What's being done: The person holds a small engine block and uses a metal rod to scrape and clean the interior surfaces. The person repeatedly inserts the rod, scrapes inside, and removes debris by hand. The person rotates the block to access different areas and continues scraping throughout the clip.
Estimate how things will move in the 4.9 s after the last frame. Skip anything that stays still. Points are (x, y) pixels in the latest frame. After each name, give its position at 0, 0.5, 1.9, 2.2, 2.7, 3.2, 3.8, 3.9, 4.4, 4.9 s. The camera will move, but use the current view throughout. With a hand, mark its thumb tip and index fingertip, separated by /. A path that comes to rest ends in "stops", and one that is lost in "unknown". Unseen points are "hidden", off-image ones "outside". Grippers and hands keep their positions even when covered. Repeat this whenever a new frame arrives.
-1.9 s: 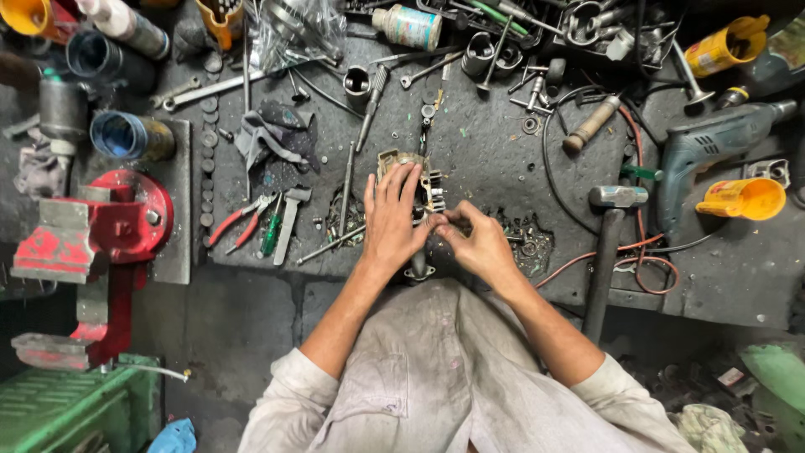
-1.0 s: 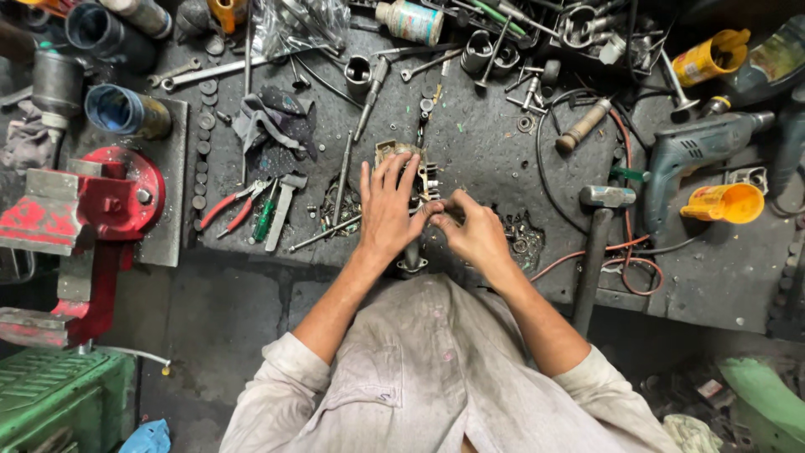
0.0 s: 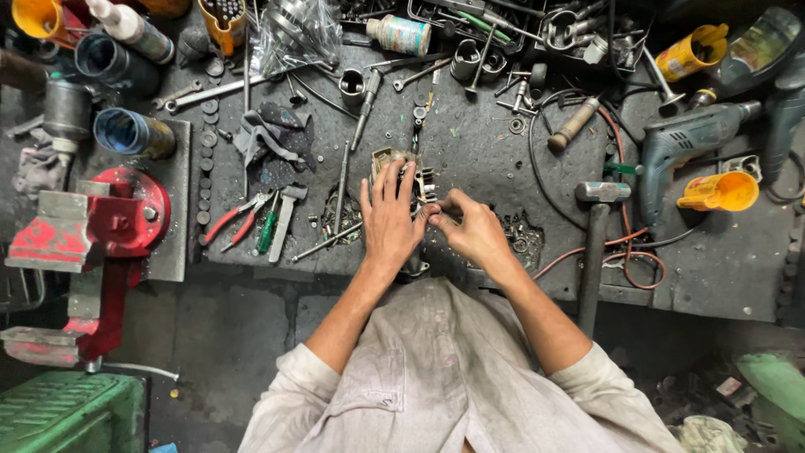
small metal scraping rod: (445, 211) (449, 217) (456, 208) (454, 207) (456, 203) (459, 206) (460, 205) (461, 202) (451, 214) (453, 213)
right hand: (434, 218)/(445, 209) (434, 224)/(445, 213) (438, 218)/(450, 206) (437, 216)/(449, 208) (445, 216)/(454, 203) (443, 216)/(453, 206) (445, 219)/(454, 207) (447, 214)/(460, 202) (441, 219)/(452, 207) (440, 223)/(454, 213)

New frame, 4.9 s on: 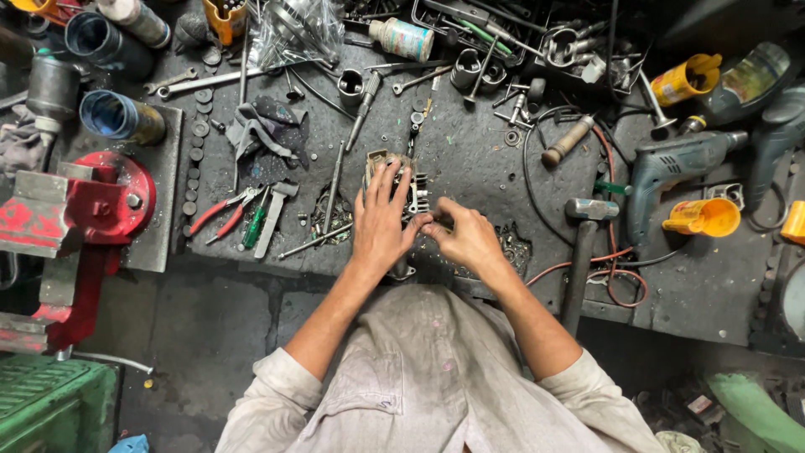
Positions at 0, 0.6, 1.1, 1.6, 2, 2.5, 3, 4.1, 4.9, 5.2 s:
small metal scraping rod: (439, 219) (435, 213) (438, 219) (438, 221) (440, 212) (437, 217) (435, 223) (450, 198) (494, 184) (445, 235)
left hand: (430, 215)/(404, 168) (422, 211)/(401, 169) (427, 214)/(403, 171) (429, 216)/(404, 172) (427, 211)/(401, 170) (426, 217)/(404, 171) (424, 220)/(403, 171) (435, 199)/(402, 161) (431, 219)/(381, 171) (414, 245)/(401, 179)
right hand: (426, 228)/(440, 219) (424, 223)/(436, 214) (421, 228)/(433, 217) (420, 228)/(430, 218) (426, 219)/(438, 211) (423, 223)/(433, 215) (417, 230)/(429, 223) (432, 215)/(439, 202) (473, 180)/(480, 175) (439, 242)/(448, 230)

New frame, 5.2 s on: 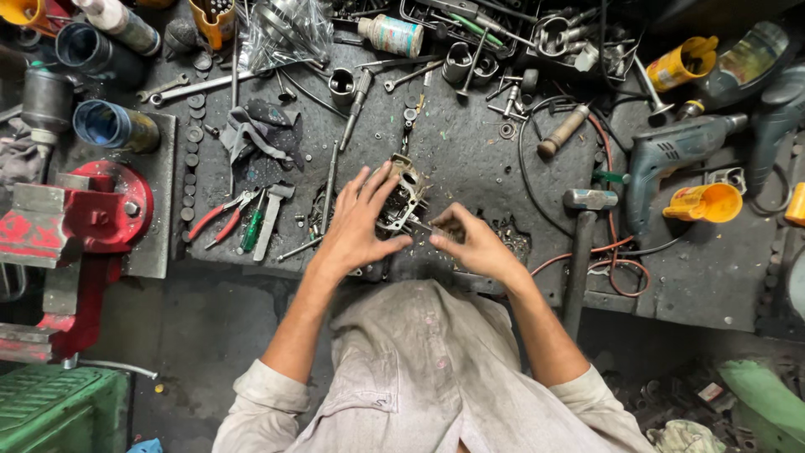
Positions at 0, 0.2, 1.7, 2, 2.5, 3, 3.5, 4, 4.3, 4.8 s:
small metal scraping rod: (439, 230) (442, 227) (445, 211) (447, 216) (446, 210) (445, 214) (446, 215) (441, 204) (443, 212) (443, 218)
left hand: (408, 242)/(391, 174) (427, 229)/(402, 172) (431, 207)/(409, 170) (431, 213)/(410, 168) (430, 200)/(412, 172) (429, 210)/(411, 174) (430, 211)/(410, 171) (426, 199)/(410, 174) (427, 209)/(409, 175) (431, 214)/(411, 174)
right hand: (433, 238)/(442, 225) (431, 233)/(441, 224) (430, 217)/(443, 211) (431, 223)/(442, 214) (431, 216)/(445, 206) (428, 222)/(440, 214) (429, 223)/(440, 213) (428, 210)/(441, 203) (427, 220)/(438, 208) (425, 226)/(436, 213)

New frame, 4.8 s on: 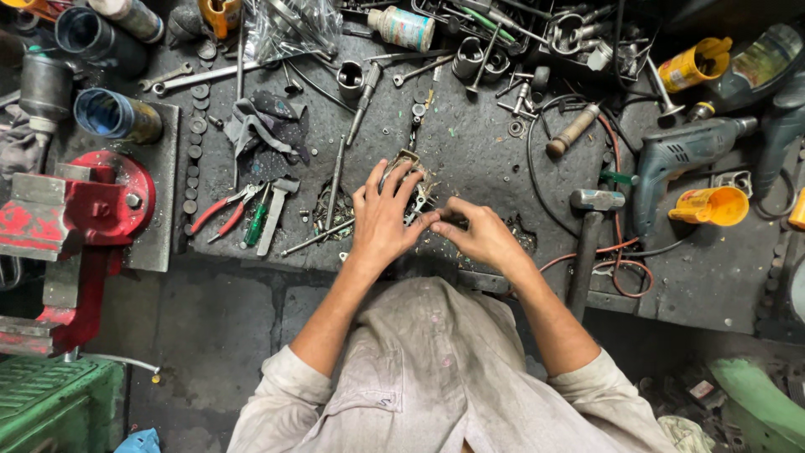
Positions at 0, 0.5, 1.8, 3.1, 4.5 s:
small metal scraping rod: (449, 218) (453, 216) (452, 201) (448, 205) (455, 197)
left hand: (437, 214)/(418, 174) (439, 211)/(418, 174) (437, 198)/(408, 161) (433, 202)/(413, 159) (434, 194)/(415, 163)
right hand: (431, 226)/(441, 213) (434, 228)/(444, 214) (432, 208)/(452, 200) (432, 214)/(448, 206) (442, 206)/(463, 197)

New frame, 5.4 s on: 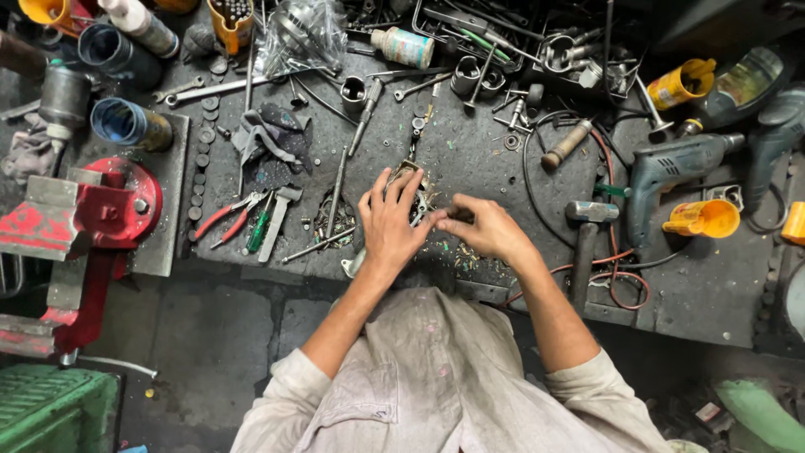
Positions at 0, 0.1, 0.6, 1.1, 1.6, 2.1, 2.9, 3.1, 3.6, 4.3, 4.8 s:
small metal scraping rod: (457, 214) (452, 206) (452, 211) (454, 220) (456, 225) (459, 216) (457, 207) (458, 211) (456, 220) (416, 232) (421, 221)
left hand: (439, 212)/(420, 171) (433, 205)/(420, 170) (436, 212)/(428, 174) (445, 237)/(415, 174) (440, 221)/(423, 181) (443, 215)/(419, 181) (441, 208)/(419, 180) (443, 210)/(419, 180) (439, 224)/(394, 168) (396, 228)/(366, 186) (403, 218)/(371, 189)
right hand: (434, 224)/(448, 217) (439, 214)/(453, 204) (438, 218)/(451, 207) (446, 227)/(455, 216) (440, 233)/(449, 222) (442, 226)/(448, 218) (447, 216)/(457, 206) (445, 222)/(450, 213) (442, 234)/(447, 221) (400, 239)/(413, 231) (402, 228)/(415, 213)

